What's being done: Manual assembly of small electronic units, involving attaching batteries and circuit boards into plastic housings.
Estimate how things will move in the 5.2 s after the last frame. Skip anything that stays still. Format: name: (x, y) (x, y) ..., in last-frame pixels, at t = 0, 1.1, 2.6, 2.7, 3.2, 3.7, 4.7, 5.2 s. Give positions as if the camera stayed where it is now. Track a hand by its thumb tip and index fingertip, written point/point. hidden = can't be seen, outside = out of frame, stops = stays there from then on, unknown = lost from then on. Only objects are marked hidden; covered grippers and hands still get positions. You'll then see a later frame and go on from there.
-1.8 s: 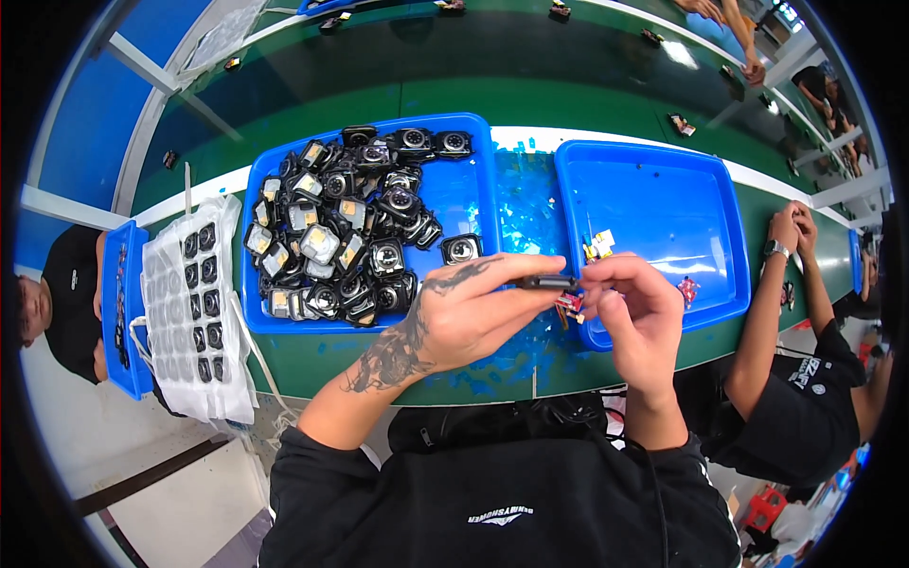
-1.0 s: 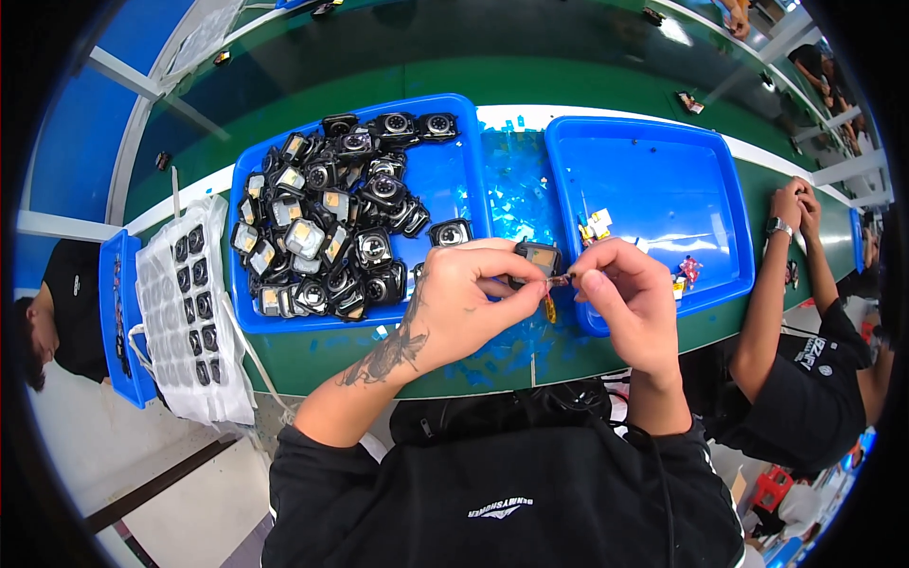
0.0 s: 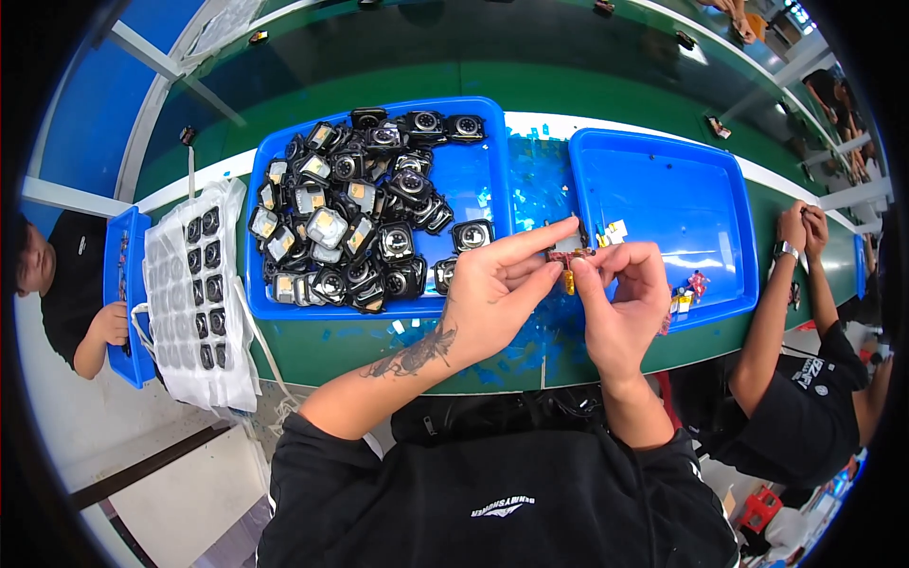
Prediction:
black plastic camera housing: (567, 241) (544, 236) (610, 86) stops
red circuit board with battery: (571, 257) (549, 256) (623, 92) stops
black plastic camera housing: (411, 183) (411, 183) (442, 175) (496, 179) (542, 246) (523, 244) (537, 252) (535, 252)
left hand: (556, 270)/(569, 221) (545, 243)/(553, 214) (532, 304)/(500, 261) (470, 246)/(433, 195) (527, 238)/(541, 244) (523, 242)/(526, 230) (569, 297)/(565, 285) (565, 289)/(565, 277)
right hand: (575, 264)/(605, 261) (565, 249)/(575, 213) (454, 206)/(454, 158) (492, 218)/(503, 164) (653, 267)/(662, 250) (631, 258)/(642, 245) (583, 268)/(587, 258) (578, 266)/(585, 263)

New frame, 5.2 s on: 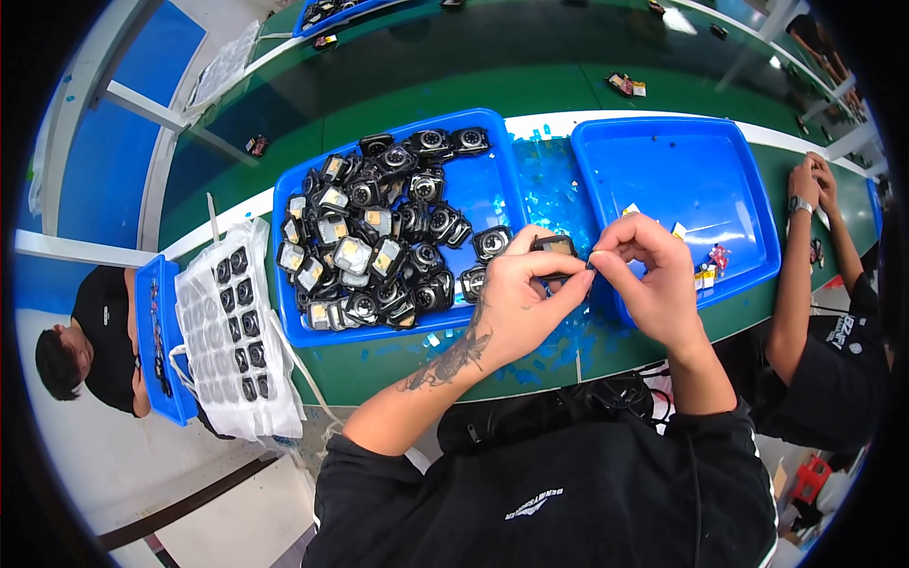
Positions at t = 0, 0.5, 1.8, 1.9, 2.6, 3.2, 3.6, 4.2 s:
black plastic camera housing: (552, 250) (538, 240) (559, 226) (561, 225) (579, 233) (599, 256) (568, 232) (584, 253)
red circuit board with battery: (591, 266) (577, 253) (597, 258) (595, 264) (584, 260) (593, 275) (580, 266) (602, 274)
left hand: (587, 281)/(585, 270) (576, 266)/(578, 260) (556, 242)/(549, 203) (558, 243)/(551, 202) (575, 264)/(575, 212) (574, 274)/(581, 226) (556, 251)/(554, 208) (580, 282)/(593, 260)
right hand: (596, 257)/(602, 253) (605, 261)/(605, 251) (613, 255)/(610, 232) (612, 259)/(609, 234) (588, 252)/(592, 240) (594, 258)/(631, 244) (587, 291)/(597, 272) (618, 269)/(618, 260)

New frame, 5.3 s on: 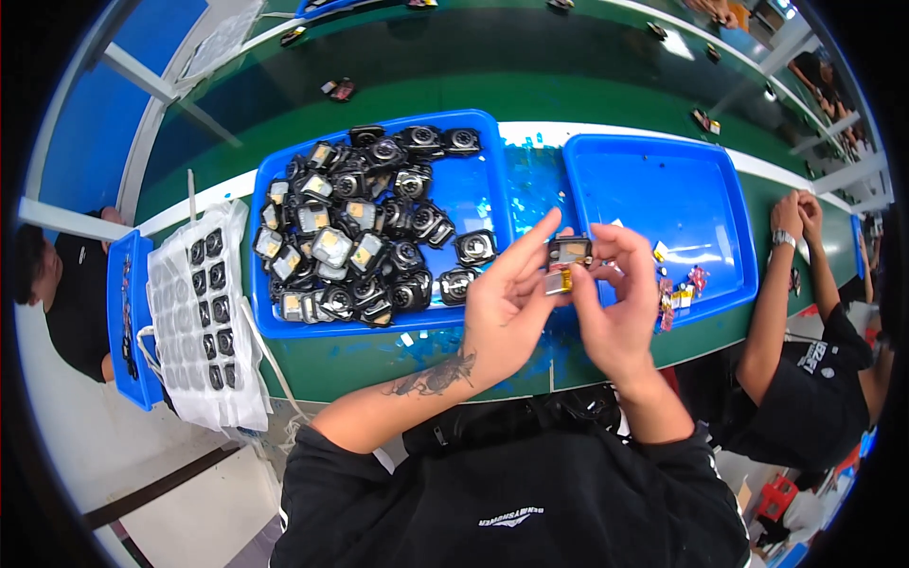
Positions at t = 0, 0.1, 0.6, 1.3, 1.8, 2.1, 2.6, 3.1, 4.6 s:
black plastic camera housing: (570, 251) (555, 186) (551, 92) (632, 106) stops
red circuit board with battery: (562, 270) (554, 207) (545, 85) (625, 96) stops
black plastic camera housing: hidden hidden hidden (387, 178) (476, 221) (515, 227) (531, 233) (519, 240) (527, 251)
red circuit board with battery: hidden hidden hidden hidden (609, 264) (608, 248) (617, 254) (577, 266) (570, 291)
left hand: (564, 281)/(555, 215) (525, 287)/(508, 212) unknown
right hand: (571, 269)/(597, 227) (572, 196)/(579, 150) (555, 101)/(570, 77) (401, 204)/(405, 180) (634, 250)/(635, 236) (617, 267)/(612, 251) (629, 245)/(621, 231) (591, 265)/(581, 245) (585, 286)/(579, 287)

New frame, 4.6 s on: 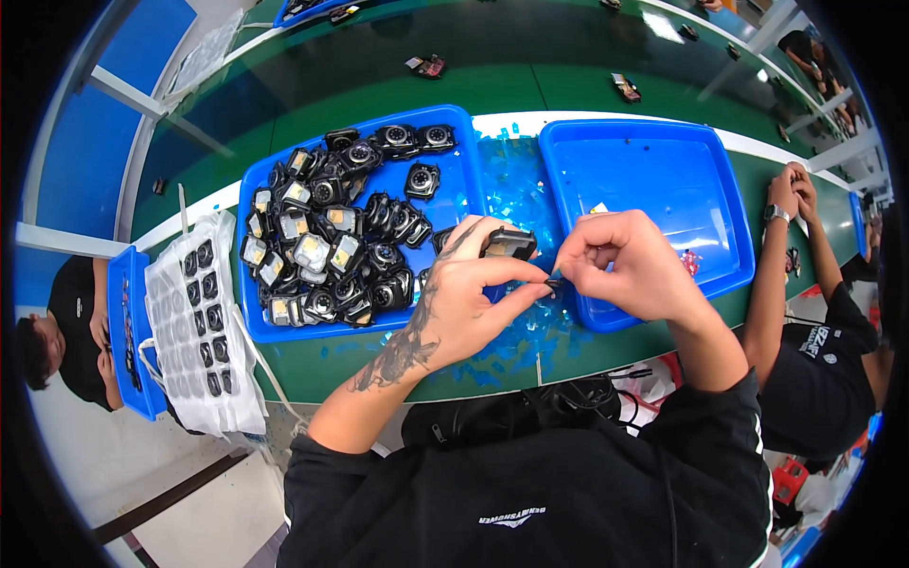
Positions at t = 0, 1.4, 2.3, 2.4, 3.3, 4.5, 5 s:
black plastic camera housing: (510, 244) (508, 238) (499, 235) (500, 230) (502, 245) (547, 248) (558, 265)
red circuit board with battery: (555, 284) (589, 282) (608, 291) (612, 299) (525, 291) (550, 274) (551, 267)
left hand: (542, 296)/(537, 279) (547, 282)/(548, 261) (514, 266)/(522, 257) (509, 261)/(525, 244) (503, 265)/(482, 199) (535, 278)/(544, 226) (536, 280)/(556, 252)
right hand: (572, 277)/(566, 279) (597, 273)/(593, 253) (612, 305)/(620, 292) (607, 311)/(615, 299) (528, 286)/(526, 274) (558, 270)/(561, 259) (557, 272)/(587, 255)

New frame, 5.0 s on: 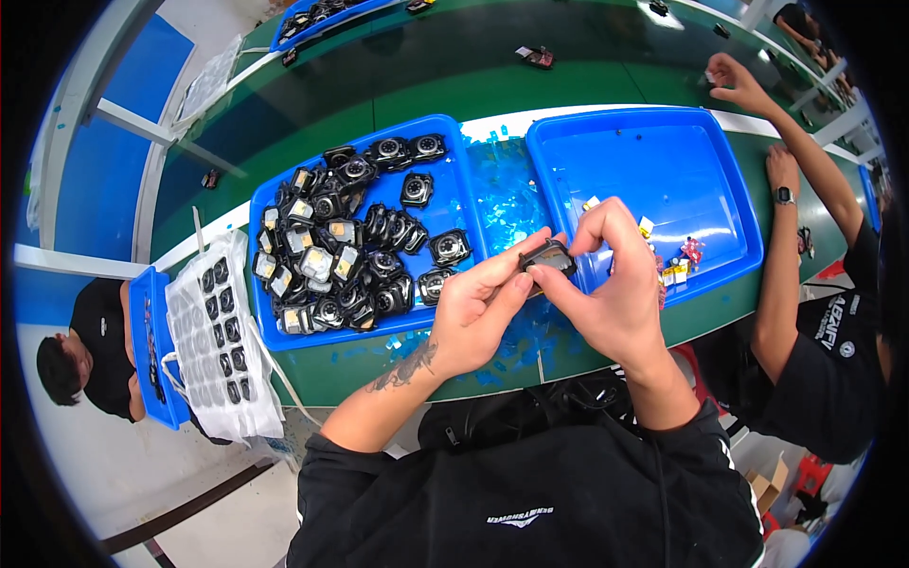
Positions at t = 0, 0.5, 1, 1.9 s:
black plastic camera housing: (547, 260) (517, 225) (524, 247) (539, 256)
red circuit board with battery: (539, 262) (540, 256) (550, 276) (556, 270)
left hand: (526, 277)/(546, 247) (495, 241)/(505, 200) (527, 284)/(542, 254) (536, 287)/(550, 246)
right hand: (547, 267)/(574, 248) (570, 263)/(574, 219) (563, 273)/(565, 259) (558, 275)/(581, 253)

